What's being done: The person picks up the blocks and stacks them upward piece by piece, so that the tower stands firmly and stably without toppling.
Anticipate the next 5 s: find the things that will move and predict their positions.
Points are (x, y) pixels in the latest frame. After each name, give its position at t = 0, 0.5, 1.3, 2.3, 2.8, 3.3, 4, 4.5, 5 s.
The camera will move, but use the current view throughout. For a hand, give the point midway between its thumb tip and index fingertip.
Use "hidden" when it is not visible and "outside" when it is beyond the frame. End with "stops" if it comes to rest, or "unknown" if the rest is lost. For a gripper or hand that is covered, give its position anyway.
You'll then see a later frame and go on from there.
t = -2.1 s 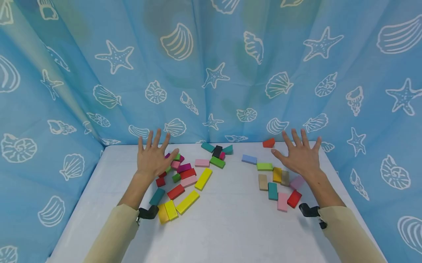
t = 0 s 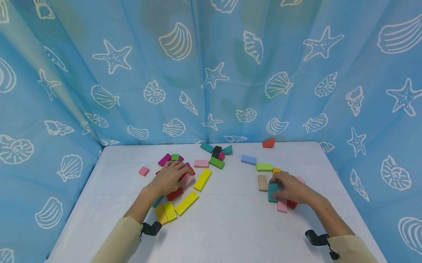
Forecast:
pink rectangular block: (187, 180) (212, 186) (227, 190) stops
teal rectangular block: (272, 192) (252, 187) (236, 189) stops
red rectangular block: (191, 172) (191, 172) (191, 172) (191, 172) (191, 172) (188, 174) (187, 173) (205, 179) (219, 189)
natural wood block: (262, 183) (262, 183) (262, 183) (262, 183) (262, 183) (263, 183) (264, 183) (253, 184) (244, 188)
left hand: (193, 179) (217, 180) (231, 182) (226, 176) (196, 168) (194, 172) (194, 172) (211, 172) (223, 182)
right hand: (271, 187) (253, 180) (236, 180) (239, 178) (260, 174) (262, 179) (262, 179) (254, 176) (244, 180)

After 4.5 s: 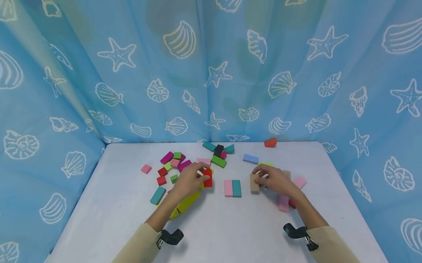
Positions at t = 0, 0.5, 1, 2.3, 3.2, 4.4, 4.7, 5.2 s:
red rectangular block: (208, 178) (220, 187) (220, 188) (219, 191) stops
natural wood block: (255, 183) (245, 187) (245, 188) (244, 191) stops
red rectangular block: (176, 191) (176, 191) (176, 191) (176, 191) (177, 191) (212, 175) (220, 178) (222, 179)
lime green rectangular block: (266, 164) (266, 164) (266, 164) (266, 164) (266, 166) (242, 175) (240, 176) (237, 179)
left hand: (213, 171) (225, 181) (225, 181) (222, 182) (182, 190) (214, 171) (223, 173) (225, 175)
right hand: (256, 175) (246, 179) (245, 180) (245, 182) (272, 165) (248, 171) (245, 172) (243, 174)

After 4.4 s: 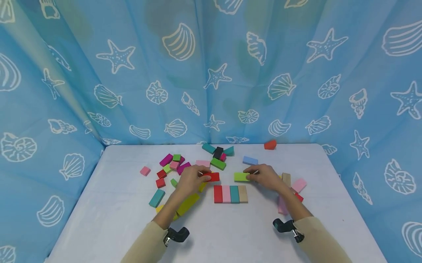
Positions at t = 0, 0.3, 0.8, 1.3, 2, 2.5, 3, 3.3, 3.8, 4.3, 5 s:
red rectangular block: (212, 177) (220, 180) stops
lime green rectangular block: (242, 177) (240, 178) (237, 181) stops
light blue rectangular block: (250, 161) (250, 161) (250, 161) (250, 161) (250, 161) (250, 161) (250, 161) (250, 161) (248, 160) (250, 161) (247, 172)
left hand: (214, 173) (222, 175) (224, 177) (225, 178) (226, 181) (226, 181) (226, 182) (226, 181) (214, 164) (207, 162) (209, 167)
right hand: (248, 173) (245, 174) (242, 176) (242, 177) (243, 178) (243, 179) (243, 179) (243, 179) (249, 166) (255, 160) (253, 170)

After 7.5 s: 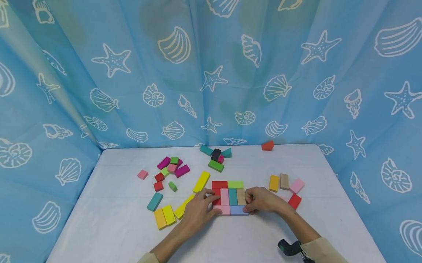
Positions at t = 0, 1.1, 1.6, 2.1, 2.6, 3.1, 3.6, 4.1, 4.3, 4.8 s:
orange-yellow rectangular block: (274, 183) (274, 183) (274, 183) (274, 183) (273, 184) (267, 185) (240, 181) (222, 194) stops
right hand: (248, 204) (247, 203) (242, 194) (251, 186) (274, 180) (268, 179) (244, 174) (225, 185) stops

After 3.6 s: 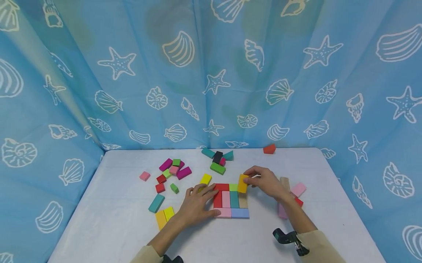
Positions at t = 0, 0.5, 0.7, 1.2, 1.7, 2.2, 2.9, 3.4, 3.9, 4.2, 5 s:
orange-yellow rectangular block: (243, 183) (225, 196) stops
natural wood block: (284, 183) (284, 183) (284, 183) (284, 183) (284, 183) (284, 183) (284, 183) (285, 184) (285, 184) (283, 187) (245, 195)
right hand: (245, 176) (227, 187) (226, 187) (226, 189) (226, 189) (226, 189) (228, 186) (272, 176) (287, 183) (285, 182) (247, 186)

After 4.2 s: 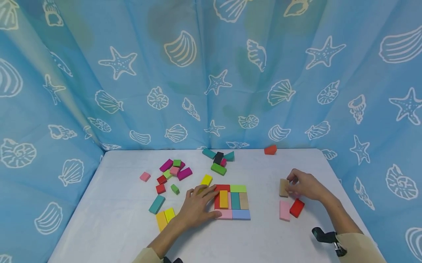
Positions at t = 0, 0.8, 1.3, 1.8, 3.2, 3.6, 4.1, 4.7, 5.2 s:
natural wood block: (284, 188) (246, 197) (241, 198) stops
long yellow block: (206, 181) (206, 181) (206, 181) (206, 181) (206, 181) (206, 181) (205, 185) (205, 185) (226, 188)
right hand: (286, 183) (248, 188) (243, 190) (242, 191) (245, 197) stops

